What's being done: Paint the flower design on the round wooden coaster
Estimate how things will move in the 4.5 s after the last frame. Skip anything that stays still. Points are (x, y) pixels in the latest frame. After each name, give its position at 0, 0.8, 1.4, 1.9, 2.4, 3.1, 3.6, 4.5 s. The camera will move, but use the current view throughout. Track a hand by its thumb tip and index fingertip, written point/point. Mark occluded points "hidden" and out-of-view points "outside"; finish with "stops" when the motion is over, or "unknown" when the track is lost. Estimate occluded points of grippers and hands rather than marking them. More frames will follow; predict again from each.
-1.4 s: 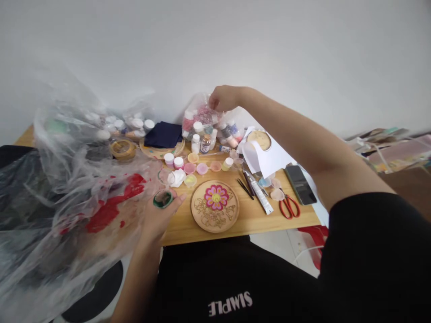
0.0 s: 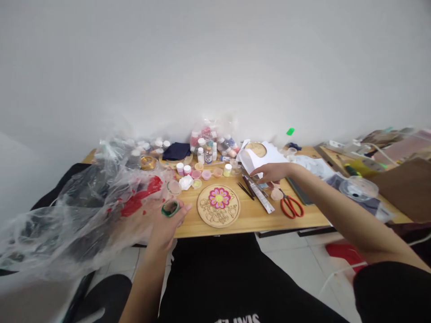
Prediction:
small lidded cup of green paint: (170, 208) (175, 178) stops
olive-green bottle with white cap: hidden hidden hidden hidden hidden hidden (218, 116) (231, 127)
left hand: (194, 204)/(181, 209) (192, 175)/(181, 181) stops
right hand: (260, 183)/(251, 176) (223, 114)/(220, 117) (207, 132)/(205, 135) (213, 132)/(210, 133) (208, 138)/(208, 140) (196, 135)/(203, 137) (216, 111)/(222, 113) (232, 127)/(233, 125)

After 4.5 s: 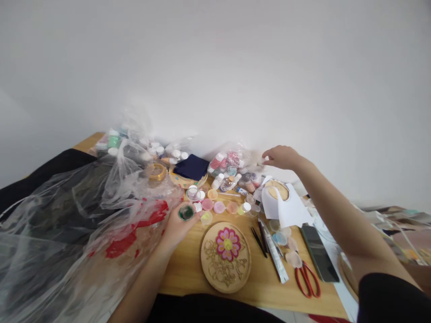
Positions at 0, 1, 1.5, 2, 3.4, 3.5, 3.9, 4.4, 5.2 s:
red bottle with white cap: hidden hidden hidden hidden hidden hidden hidden (246, 153) (263, 157)
right hand: (262, 162)/(261, 159) (256, 164)/(257, 166) (254, 152)/(247, 151) (231, 157)/(228, 161) (230, 162)/(226, 164) (229, 162)/(225, 164) (224, 160)/(226, 161) (260, 150)/(263, 149) (266, 153)/(266, 162)

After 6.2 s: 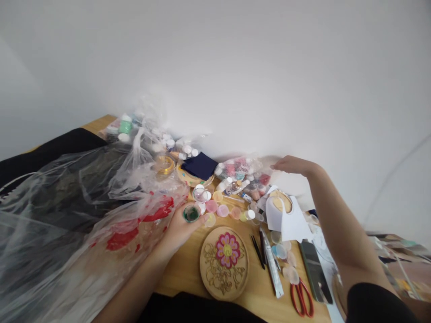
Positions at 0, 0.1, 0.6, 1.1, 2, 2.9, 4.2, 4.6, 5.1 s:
small lidded cup of green paint: (191, 214) (191, 214) (192, 213) (191, 214) (192, 214) (192, 214) (302, 274) (315, 280) (309, 261)
left hand: (211, 216)/(197, 218) (211, 216)/(197, 218) (210, 216)/(197, 218) (210, 217)/(197, 218) (210, 216)/(198, 218) (209, 216)/(198, 217) (316, 296)/(292, 274) (303, 291)/(294, 266) (234, 258)/(221, 252)
right hand: (268, 168)/(276, 173) (269, 164)/(274, 171) (276, 177)/(264, 176) (275, 173)/(266, 174) (241, 166)/(234, 161) (263, 159)/(254, 158) (326, 272)/(318, 281) (343, 283)/(331, 287) (323, 269)/(317, 272)

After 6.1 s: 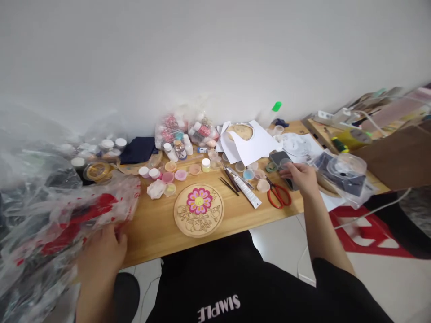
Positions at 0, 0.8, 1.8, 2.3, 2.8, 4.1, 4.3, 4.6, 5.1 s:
small lidded cup of green paint: (272, 167) (231, 181) (212, 178) stops
bubble-wrap bag of colored bottles: (171, 128) (171, 128) (171, 128) (173, 126) (163, 113) outside outside (40, 105) (59, 92)
left hand: (118, 230)/(118, 231) (140, 222)/(140, 224) (143, 205)/(150, 205) (143, 208)/(150, 208) (150, 198)/(156, 199) outside outside (55, 128)/(33, 116) outside
right hand: (283, 162)/(282, 167) (242, 169)/(240, 175) (219, 140)/(222, 140) (157, 107)/(167, 116) (141, 61)/(149, 76) unknown

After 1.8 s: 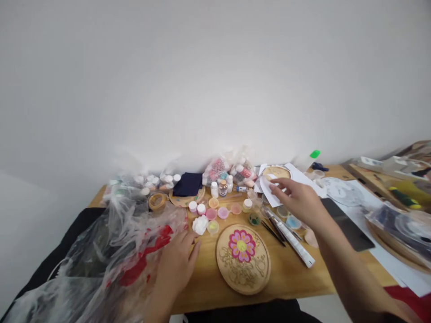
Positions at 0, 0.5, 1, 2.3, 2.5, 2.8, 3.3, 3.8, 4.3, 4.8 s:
bubble-wrap bag of colored bottles: (217, 169) (219, 166) (215, 157) (137, 154) (135, 155) (155, 159) (177, 156) (172, 155) (152, 158) (149, 163)
left hand: (196, 240)/(199, 242) (197, 244)/(201, 246) (207, 236)/(210, 238) (113, 178)/(137, 157) (136, 179)/(131, 161) (170, 177)/(157, 167) (160, 179)/(148, 164) unknown
right hand: (271, 187)/(269, 185) (215, 155)/(219, 160) (215, 128)/(215, 135) (54, 85)/(80, 96) (102, 89)/(114, 98) (132, 114)/(136, 113) (98, 106)/(133, 118) (118, 109)/(127, 111) (93, 104)/(145, 111) (114, 110)/(129, 110)

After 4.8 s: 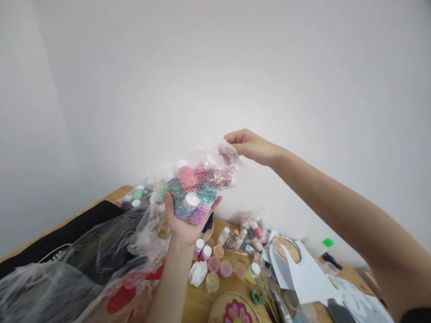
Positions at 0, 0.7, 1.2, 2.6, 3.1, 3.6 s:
bubble-wrap bag of colored bottles: (198, 187) (238, 199) (290, 229) (307, 248) (312, 253) (298, 232)
left hand: (169, 186)/(188, 174) (232, 194)/(228, 193) unknown
right hand: (218, 152)/(223, 155) (265, 185)/(262, 191) (343, 245)/(318, 230) (327, 261)/(318, 262) (348, 267)/(331, 260) (319, 248)/(301, 238)

